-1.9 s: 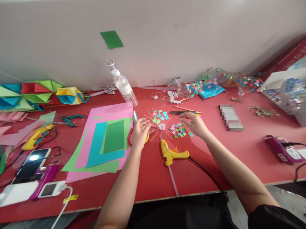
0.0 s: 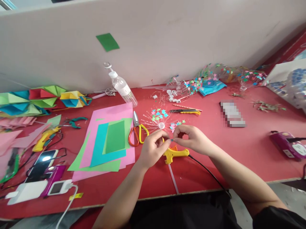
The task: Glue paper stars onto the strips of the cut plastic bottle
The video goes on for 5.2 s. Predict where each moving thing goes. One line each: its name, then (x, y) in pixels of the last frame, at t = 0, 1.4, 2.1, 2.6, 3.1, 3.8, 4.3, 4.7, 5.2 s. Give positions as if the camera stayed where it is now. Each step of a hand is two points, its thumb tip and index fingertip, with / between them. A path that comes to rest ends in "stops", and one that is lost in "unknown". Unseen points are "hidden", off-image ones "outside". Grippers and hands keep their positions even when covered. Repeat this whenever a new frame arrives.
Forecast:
yellow hot glue gun: (172, 154) (182, 140) (180, 139) (180, 138) (180, 138) (170, 157) stops
blue paper star: (172, 139) (149, 129) (153, 130) (153, 130) (153, 130) (143, 127) (159, 132) (162, 133) (162, 128)
left hand: (170, 140)/(169, 142) (147, 131)/(147, 132) (151, 132)/(152, 134) (151, 131)/(152, 134) (151, 131)/(151, 133) (141, 130)/(142, 132) (157, 132)/(158, 134) (161, 131)/(161, 135) (162, 129)/(163, 124)
right hand: (175, 139)/(176, 140) (173, 151)/(173, 146) (172, 147)/(178, 148) (172, 147)/(181, 148) (171, 146)/(181, 148) (178, 160)/(173, 159) (173, 149)/(168, 147) (166, 131)/(164, 133) (168, 127)/(167, 128)

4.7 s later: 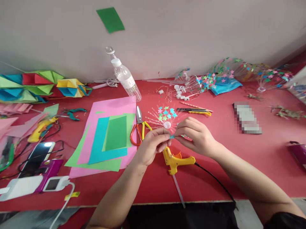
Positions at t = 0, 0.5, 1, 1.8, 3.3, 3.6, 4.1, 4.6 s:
blue paper star: (172, 137) (171, 130) (170, 124) (167, 126) (166, 122) (168, 124) stops
left hand: (170, 134)/(170, 139) (170, 131)/(170, 125) (169, 129)/(168, 127) (168, 130)/(168, 127) (165, 121)/(165, 125) (167, 123)/(166, 126) stops
right hand: (178, 136)/(175, 137) (177, 129)/(176, 130) (173, 125)/(175, 127) (170, 127)/(172, 129) stops

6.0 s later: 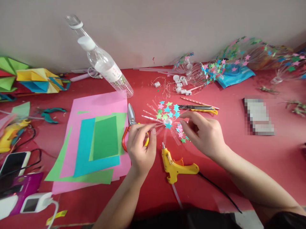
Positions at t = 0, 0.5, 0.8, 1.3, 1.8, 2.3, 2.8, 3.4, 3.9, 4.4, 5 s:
cut plastic bottle with star-tipped strips: (168, 120) (168, 120) (168, 120) (168, 120) (169, 121) (173, 116) (179, 117) (169, 110) (170, 110) (172, 111) (176, 113)
blue paper star: (168, 126) (168, 126) (168, 126) (168, 126) (165, 127) (179, 125) (202, 136) (204, 111) (207, 104) (208, 102) (217, 112)
left hand: (154, 131)/(156, 125) (153, 129)/(152, 123) (151, 128)/(148, 122) (146, 123)/(142, 118) (155, 125)/(154, 122) (155, 121)/(159, 122) (170, 121)/(172, 121) (164, 115)/(164, 110) (165, 114)/(164, 110) (166, 115)/(163, 112) (171, 117)/(167, 116)
right hand: (183, 122)/(181, 119) (187, 118)/(179, 113) (200, 110)/(194, 107) (183, 120)/(183, 110) (179, 117)/(178, 123) (195, 110)/(189, 117) (222, 109)/(210, 105) (235, 136)/(229, 136) (206, 136)/(200, 134) (204, 133)/(203, 132) (211, 140)/(209, 142)

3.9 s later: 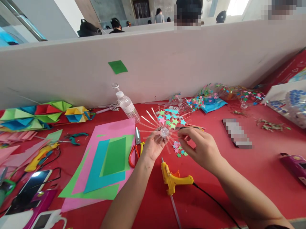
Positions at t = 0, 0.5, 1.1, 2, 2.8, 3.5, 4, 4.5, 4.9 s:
cut plastic bottle with star-tipped strips: (165, 128) (166, 129) (168, 130) (168, 129) (169, 130) (168, 130) (168, 130) (170, 130) (171, 131)
blue paper star: (183, 122) (183, 121) (187, 126) (185, 123) (187, 123) (185, 122) (183, 121) (186, 121) (189, 125)
left hand: (162, 131)/(161, 129) (162, 132)/(161, 130) (165, 133)/(163, 132) (164, 132)/(163, 131) (166, 133)/(166, 130) (164, 133)/(165, 128) (164, 133)/(164, 130) (166, 134)/(165, 130) (169, 137)/(166, 131)

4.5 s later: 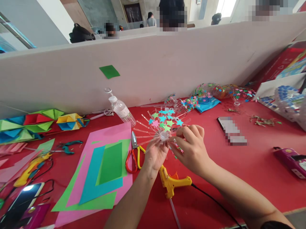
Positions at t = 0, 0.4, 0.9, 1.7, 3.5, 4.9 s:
right hand: (172, 139)/(172, 142) (176, 138)/(175, 142) (173, 140)/(175, 141) (175, 145)/(175, 136) (171, 149)/(169, 146) (172, 146)/(168, 142)

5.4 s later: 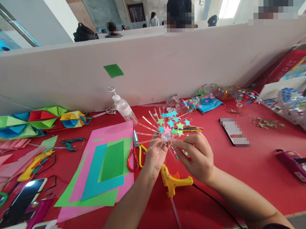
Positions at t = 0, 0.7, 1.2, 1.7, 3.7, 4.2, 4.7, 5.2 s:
right hand: (178, 146)/(172, 143) (180, 144)/(176, 146) (178, 145)/(176, 140) (181, 142)/(177, 141) (183, 152)/(174, 155) (180, 148)/(173, 147) (178, 147)/(172, 145) (178, 150)/(172, 148)

